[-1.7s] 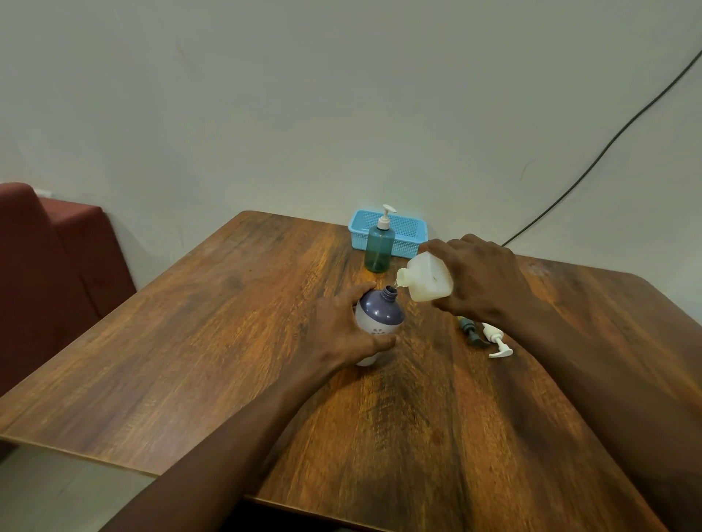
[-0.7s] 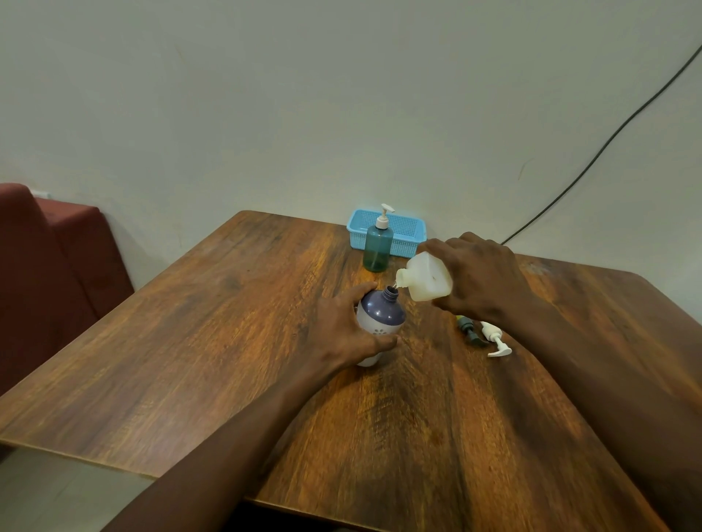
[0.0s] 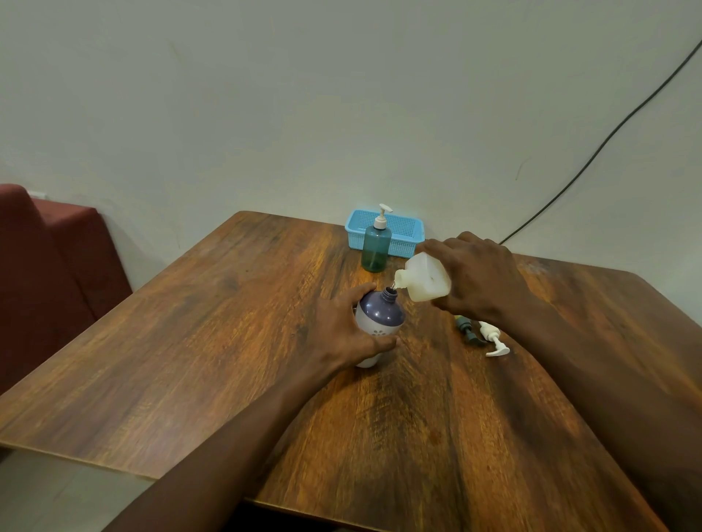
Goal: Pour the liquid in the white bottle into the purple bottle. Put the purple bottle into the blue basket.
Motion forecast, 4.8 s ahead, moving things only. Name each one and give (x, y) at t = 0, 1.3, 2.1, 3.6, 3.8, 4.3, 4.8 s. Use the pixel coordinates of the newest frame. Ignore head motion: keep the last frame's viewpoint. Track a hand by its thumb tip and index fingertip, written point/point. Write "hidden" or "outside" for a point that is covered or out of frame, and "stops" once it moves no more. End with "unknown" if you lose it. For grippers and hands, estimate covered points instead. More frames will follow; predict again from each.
white rectangular bottle: (430, 276) (447, 319) (455, 326) stops
purple bottle with white label: (378, 324) (386, 324) (396, 322) (375, 296) (360, 292) (340, 288) (356, 289)
dark pump with yellow tube: (467, 328) (467, 328) (467, 328) (478, 230) (458, 223) (440, 211) (404, 238)
left hand: (395, 338)/(375, 284) (412, 336)/(382, 283) (418, 333)/(395, 286) (399, 303)/(370, 259) (383, 298)/(357, 255) (366, 296)/(338, 252) (380, 303)/(358, 257)
right hand: (428, 302)/(423, 249) (422, 323)/(451, 282) (513, 266)/(512, 267) (471, 229)/(471, 221) (449, 224)/(447, 218) (429, 214)/(427, 208) (395, 253)/(389, 229)

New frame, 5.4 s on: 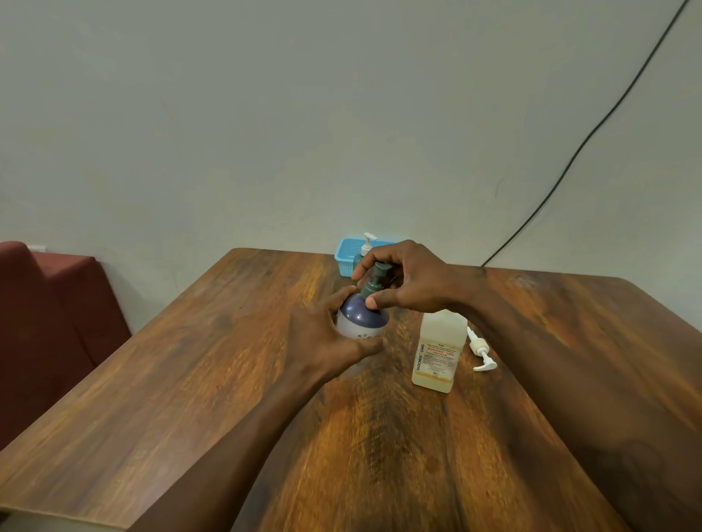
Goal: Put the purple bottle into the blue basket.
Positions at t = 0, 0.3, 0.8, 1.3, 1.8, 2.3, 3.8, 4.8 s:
purple bottle with white label: (361, 324) (373, 334) (367, 329) (371, 322) (373, 323) (369, 311) (407, 211) (394, 250)
dark pump with yellow tube: (375, 277) (386, 285) (373, 275) (377, 265) (376, 259) (379, 253) (418, 164) (398, 217)
left hand: (385, 339)/(365, 288) (393, 347)/(381, 299) (392, 330)/(368, 285) (395, 323)/(370, 279) (391, 322)/(371, 281) (399, 313)/(371, 270) (422, 211)/(410, 184) (397, 245)/(389, 236)
right hand: (369, 302)/(358, 277) (375, 307)/(373, 288) (379, 294)/(371, 236) (376, 284)/(370, 239) (372, 282)/(364, 245) (366, 269)/(371, 223) (409, 178)/(416, 169) (390, 232)/(398, 225)

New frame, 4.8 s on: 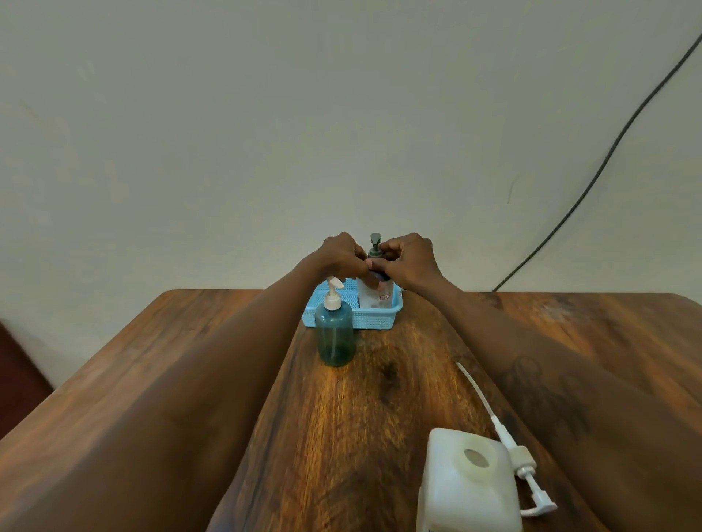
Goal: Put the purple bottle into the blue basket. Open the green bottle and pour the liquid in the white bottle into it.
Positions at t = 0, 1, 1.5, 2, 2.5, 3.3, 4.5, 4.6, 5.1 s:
purple bottle with white label: (375, 287) (372, 298) (369, 306) stops
green translucent bottle: (335, 332) (333, 334) (322, 329) (318, 407) (302, 501) (280, 478) (246, 473) (245, 472) (238, 462)
white pump with tube: (332, 294) (325, 288) (320, 280) (306, 360) outside outside outside outside outside
left hand: (378, 282)/(367, 268) (314, 317)/(323, 294) (339, 329)/(318, 286) (344, 419)/(312, 354) outside/(313, 457) (304, 505)/(265, 409) (256, 516)/(242, 430) (249, 517)/(235, 432) (236, 506)/(209, 422)
right hand: (367, 266)/(377, 253) (309, 303)/(322, 274) (320, 271)/(324, 254) (287, 356)/(330, 336) (271, 466)/(256, 417) (240, 423)/(301, 329) (294, 372)/(336, 287) (307, 355)/(356, 270) (318, 431)/(327, 408)

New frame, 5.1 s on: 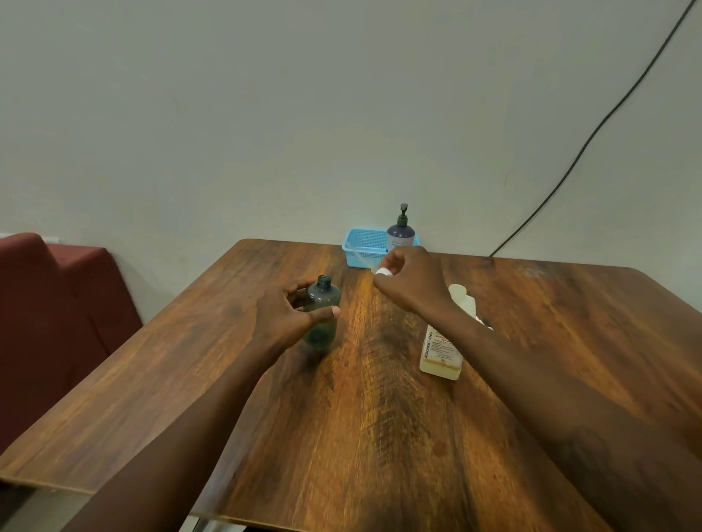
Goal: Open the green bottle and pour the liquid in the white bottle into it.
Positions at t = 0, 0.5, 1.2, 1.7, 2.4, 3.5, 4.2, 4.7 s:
white rectangular bottle: (444, 344) (444, 344) (444, 344) (444, 344) (450, 315) (445, 275) stops
green translucent bottle: (321, 313) (326, 316) (338, 315) (378, 313) (396, 321) (400, 313) stops
white pump with tube: (383, 272) (374, 337) (406, 356) stops
left hand: (333, 311)/(314, 280) (338, 315)/(318, 284) (352, 313)/(329, 281) (396, 314)/(373, 276) (415, 324)/(391, 286) (420, 314)/(396, 270) stops
right hand: (376, 279)/(381, 271) (367, 338)/(377, 323) (365, 305)/(375, 288) (430, 292)/(437, 268) (431, 324)/(456, 282) (444, 296)/(447, 245) (449, 293)/(443, 243) (452, 291)/(442, 242)

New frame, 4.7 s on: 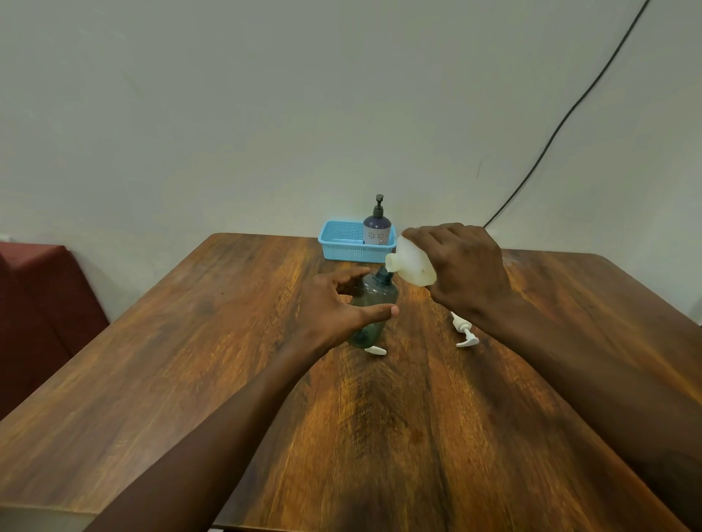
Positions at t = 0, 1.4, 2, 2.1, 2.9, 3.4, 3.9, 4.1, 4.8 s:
left hand: (394, 305)/(369, 262) (390, 312)/(366, 271) (390, 314)/(366, 273) stops

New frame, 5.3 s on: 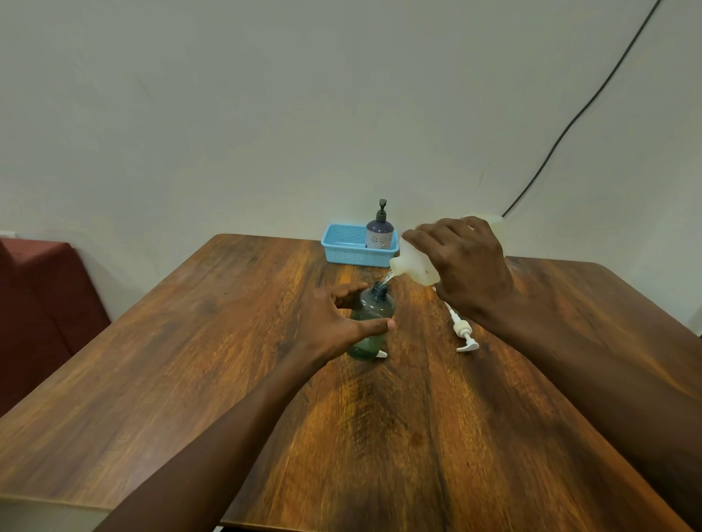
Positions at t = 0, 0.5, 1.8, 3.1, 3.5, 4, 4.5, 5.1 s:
white rectangular bottle: (420, 263) (422, 263) (419, 262) (421, 258) (426, 250) (428, 243) (429, 237) (418, 271)
right hand: (435, 277)/(416, 233) (436, 275)/(417, 231) (436, 271)/(412, 230) (436, 260)/(405, 230) (429, 258)/(400, 234) (420, 259)/(393, 237) (417, 260)/(389, 239) (429, 284)/(405, 242)

